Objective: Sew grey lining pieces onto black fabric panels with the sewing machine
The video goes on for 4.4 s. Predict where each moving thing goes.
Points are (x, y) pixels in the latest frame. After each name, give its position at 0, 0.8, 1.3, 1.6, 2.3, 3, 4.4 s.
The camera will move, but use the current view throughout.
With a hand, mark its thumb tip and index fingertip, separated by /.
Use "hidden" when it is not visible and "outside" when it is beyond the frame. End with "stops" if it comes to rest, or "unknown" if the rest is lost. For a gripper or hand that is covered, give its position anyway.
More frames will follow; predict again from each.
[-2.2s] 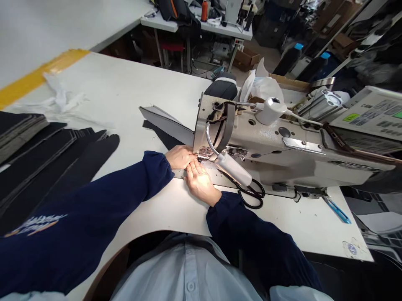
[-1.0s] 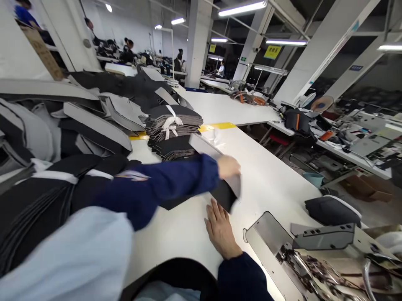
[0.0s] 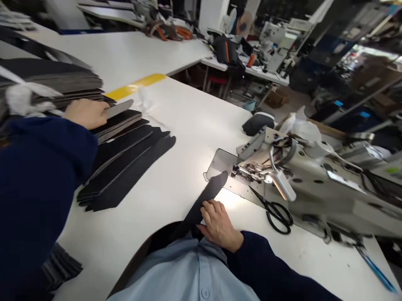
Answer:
narrow black fabric strip: (200, 207) (204, 197) (195, 204) (196, 204) (193, 208) (201, 207) (226, 187)
wide grey-backed black fabric panel: (107, 113) (194, 168) (205, 170) (206, 171) (207, 171) (207, 171) (215, 166)
left hand: (108, 104)/(107, 107) (199, 181)/(212, 171) (218, 183)/(226, 177) (223, 184)/(229, 177) (225, 183)/(230, 177) (209, 183)/(222, 183) (217, 173)/(224, 173)
right hand: (197, 226)/(198, 210) (208, 197)/(207, 181) (201, 201)/(205, 186) (202, 199)/(204, 192) (203, 201)/(205, 196) (209, 199)/(207, 188) (217, 208)/(221, 192)

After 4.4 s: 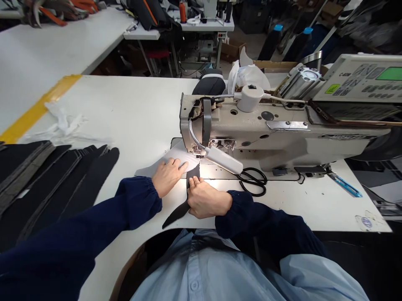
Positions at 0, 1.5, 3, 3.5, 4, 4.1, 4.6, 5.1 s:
narrow black fabric strip: (192, 180) (199, 180) hidden hidden hidden (164, 190) (179, 184) (184, 176)
wide grey-backed black fabric panel: (171, 163) (181, 156) (182, 130) (175, 131) (158, 205) (153, 215) (154, 215) (157, 222)
left hand: (174, 170)/(186, 165) (184, 182)/(194, 185) (192, 157)/(196, 157) (175, 139)/(183, 137) (169, 185)/(167, 188) (150, 187)/(150, 189) (46, 189)/(40, 194) unknown
right hand: (187, 207)/(189, 187) (184, 206)/(183, 194) (182, 185)/(181, 169) (186, 181)/(183, 168) (179, 195)/(167, 193) (179, 202)/(168, 205) (188, 207)/(163, 206) (177, 206)/(168, 200)

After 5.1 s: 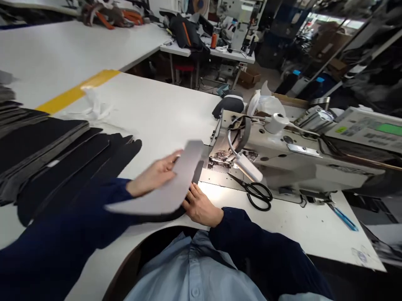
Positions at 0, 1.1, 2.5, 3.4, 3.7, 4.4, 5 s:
narrow black fabric strip: (196, 177) (196, 168) (197, 166) (199, 147) (200, 143) (197, 133) (190, 142)
wide grey-backed black fabric panel: (165, 216) (181, 176) (184, 175) (189, 155) (190, 156) (191, 147) (185, 146)
curved grey lining piece: hidden (186, 206) (199, 192) (204, 173) (205, 168) (204, 145) (196, 135)
right hand: (185, 204)/(177, 196) (192, 206)/(186, 201) (197, 217)/(195, 216) (202, 192)/(200, 195) (199, 194)/(196, 193) (196, 189)/(193, 186) (198, 185)/(197, 183)

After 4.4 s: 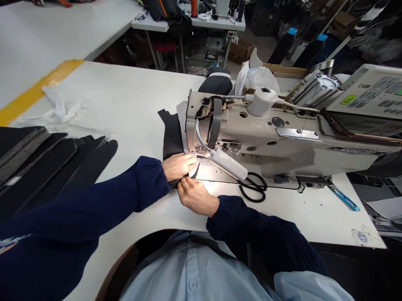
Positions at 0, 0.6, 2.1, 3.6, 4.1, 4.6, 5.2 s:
narrow black fabric strip: (176, 125) (170, 137) hidden hidden hidden hidden hidden
wide grey-backed black fabric panel: (171, 142) (166, 142) (164, 138) outside hidden hidden hidden
curved grey lining piece: (187, 138) (176, 127) (174, 129) hidden hidden hidden hidden
narrow black fabric strip: hidden hidden hidden (75, 208) (104, 215) (167, 223) (166, 206)
wide grey-backed black fabric panel: hidden hidden hidden hidden outside outside (152, 173)
left hand: (190, 167)/(192, 167) (193, 166)/(192, 168) (188, 155)/(191, 157) unknown
right hand: (182, 188)/(180, 185) (185, 183)/(184, 180) (190, 175)/(186, 167) (103, 201)/(90, 194) (118, 205)/(112, 199) (168, 225)/(161, 212) (170, 202)/(168, 189)

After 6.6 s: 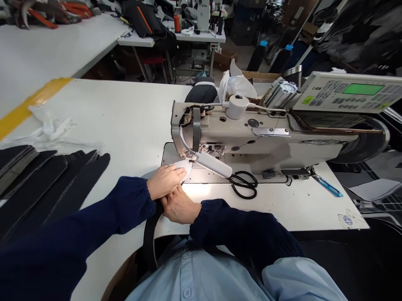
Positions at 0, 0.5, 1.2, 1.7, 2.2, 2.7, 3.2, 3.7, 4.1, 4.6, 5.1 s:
narrow black fabric strip: (155, 216) (165, 222) (177, 218) (183, 195) (186, 190) (189, 191) (191, 191) (191, 174) hidden hidden hidden
wide grey-backed black fabric panel: (160, 174) (160, 174) (161, 172) (165, 165) (172, 165) (173, 164) (175, 160) (172, 150) (170, 138) stops
left hand: (176, 179)/(182, 178) (169, 187)/(182, 178) (180, 177)/(185, 166) (166, 175)/(178, 170) (177, 185)/(182, 185) (176, 193)/(189, 185) (179, 190)/(188, 195) (184, 176)/(190, 180) (184, 165)/(189, 168) (186, 163)/(187, 166) (185, 162)/(189, 157)
right hand: (162, 204)/(159, 193) (170, 212)/(165, 197) (182, 215)/(179, 193) (184, 212)/(182, 191) (186, 206)/(180, 190) (186, 215)/(182, 211) (181, 220)/(177, 211) (180, 196)/(177, 190) (180, 180)/(178, 177) (182, 180)/(175, 172) (181, 180)/(174, 175)

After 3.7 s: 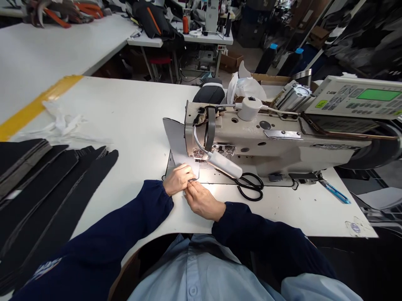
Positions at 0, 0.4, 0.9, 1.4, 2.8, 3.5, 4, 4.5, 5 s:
narrow black fabric strip: (197, 174) hidden hidden hidden hidden hidden (171, 176) (176, 173) (186, 173)
wide grey-backed black fabric panel: (180, 149) (178, 137) (179, 134) (179, 136) (86, 191) (108, 186) (156, 202) (157, 197) (159, 196)
curved grey lining piece: hidden hidden hidden hidden hidden hidden hidden outside (174, 218)
left hand: (190, 175)/(195, 179) (190, 165)/(195, 167) (192, 162)/(193, 166) (190, 161)/(195, 156) (63, 161)/(73, 158) (94, 163)/(106, 159) (133, 181)/(133, 166) (13, 189)/(16, 182) (172, 192)/(179, 189)
right hand: (186, 194)/(182, 189) (186, 178)/(184, 176) (188, 179)/(181, 170) (187, 179)/(181, 174) (194, 181)/(187, 177) (193, 185)/(183, 177) (185, 196)/(171, 196) (185, 196)/(168, 193) unknown

